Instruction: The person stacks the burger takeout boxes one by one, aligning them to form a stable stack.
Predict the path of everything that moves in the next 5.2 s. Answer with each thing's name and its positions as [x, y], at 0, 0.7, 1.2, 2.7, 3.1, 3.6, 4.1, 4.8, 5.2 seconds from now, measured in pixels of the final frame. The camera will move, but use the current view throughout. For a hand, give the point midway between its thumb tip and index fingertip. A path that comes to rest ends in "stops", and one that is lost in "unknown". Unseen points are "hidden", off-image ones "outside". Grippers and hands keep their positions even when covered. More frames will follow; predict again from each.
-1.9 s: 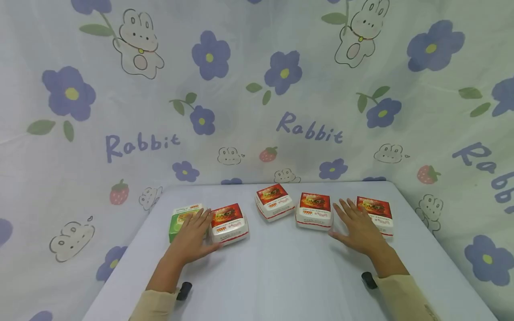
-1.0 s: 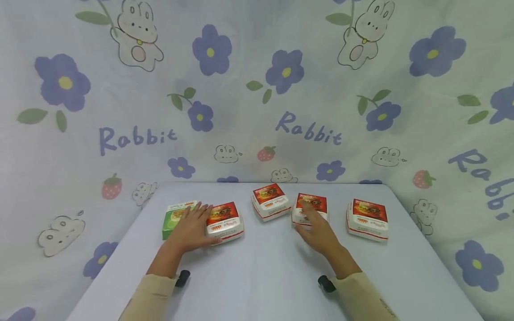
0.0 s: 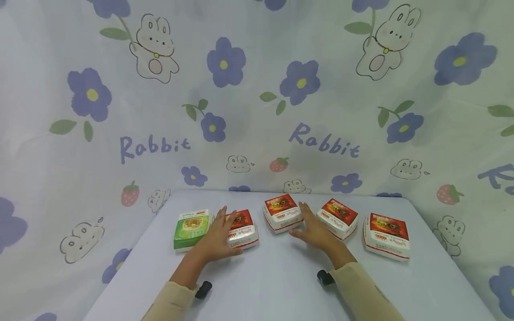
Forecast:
red and white burger box: [241, 229] [240, 231] [241, 230] [248, 221] [251, 223] [252, 219] [251, 217] [260, 219] [267, 223]
red and white burger box: [284, 213] [283, 214] [282, 213] [289, 216] [290, 224] [292, 239] [290, 250] stops
left hand: [231, 231] [227, 233] [227, 233] [233, 222] [238, 224] [237, 222] [237, 221] [245, 222] [252, 224]
right hand: [287, 217] [286, 219] [281, 214] [289, 219] [290, 228] [294, 243] [291, 254] [290, 253] [291, 247]

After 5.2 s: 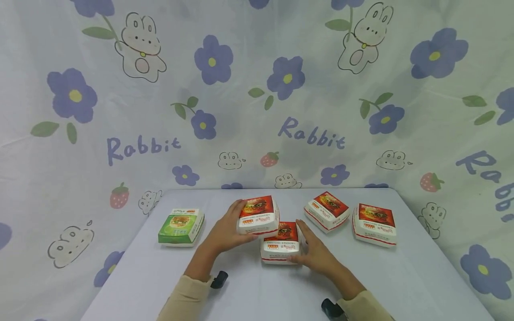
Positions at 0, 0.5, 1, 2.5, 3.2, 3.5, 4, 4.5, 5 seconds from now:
red and white burger box: [259, 217] [268, 220] [276, 224] [281, 225] stops
left hand: [244, 219] [254, 221] [261, 223] [262, 227] [261, 227] [257, 227] [230, 222] [192, 219] [177, 222]
right hand: [283, 240] [283, 239] [285, 233] [288, 232] [289, 232] [289, 229] [288, 222] stops

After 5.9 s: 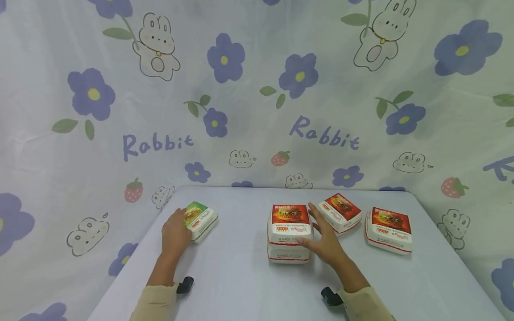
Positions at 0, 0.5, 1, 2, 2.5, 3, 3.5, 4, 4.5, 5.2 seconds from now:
green and white burger box: [198, 222] [202, 217] [207, 214] [222, 206] [232, 196] [242, 190] [261, 189] [274, 192] [289, 197] [292, 202]
left hand: [175, 221] [179, 217] [189, 218] [200, 211] [211, 201] [218, 193] [237, 190] [249, 192] [266, 196] [268, 199]
right hand: [295, 222] [294, 222] [294, 222] [294, 221] [293, 218] [292, 216] [292, 217] [295, 214] [299, 210] [299, 211]

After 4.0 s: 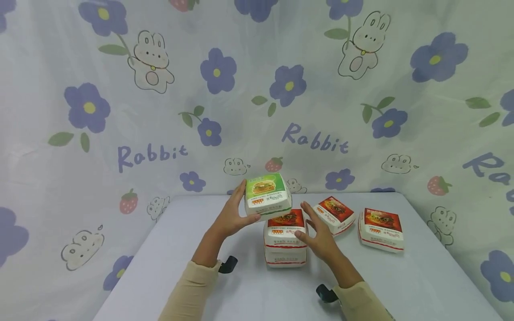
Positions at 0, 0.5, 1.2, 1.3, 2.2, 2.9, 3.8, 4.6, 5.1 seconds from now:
green and white burger box: [268, 195] [283, 199] [286, 204] [286, 205] [288, 209] stops
left hand: [245, 197] [261, 200] [262, 202] [263, 203] [264, 207] stops

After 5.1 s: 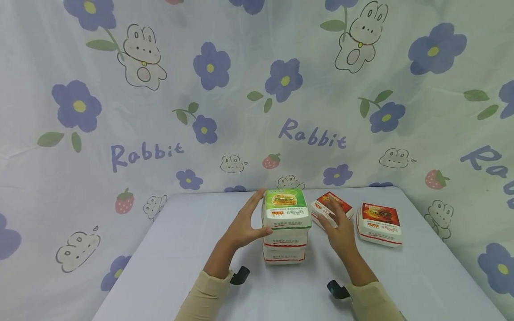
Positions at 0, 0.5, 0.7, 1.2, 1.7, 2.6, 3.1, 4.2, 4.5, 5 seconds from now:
red and white burger box: [333, 210] [330, 211] [330, 211] [331, 211] [329, 213] [328, 201] [330, 190] [328, 175] [323, 173] [312, 178]
right hand: [316, 206] [325, 213] [327, 216] [326, 216] [325, 215] [329, 204] [335, 193] [334, 177] [329, 176] [317, 179]

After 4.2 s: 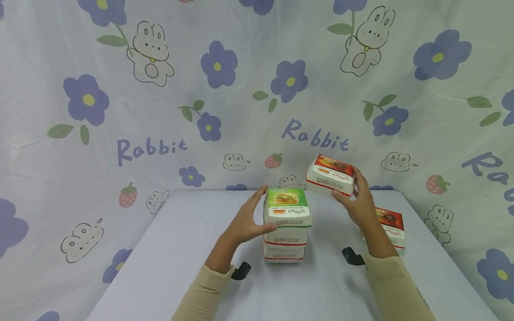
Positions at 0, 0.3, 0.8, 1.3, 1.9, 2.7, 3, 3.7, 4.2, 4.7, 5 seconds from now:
red and white burger box: [331, 176] [326, 174] [315, 178] [303, 183] [296, 185] [292, 187] stops
right hand: [336, 178] [331, 177] [319, 180] [308, 184] [300, 187] [297, 188] stops

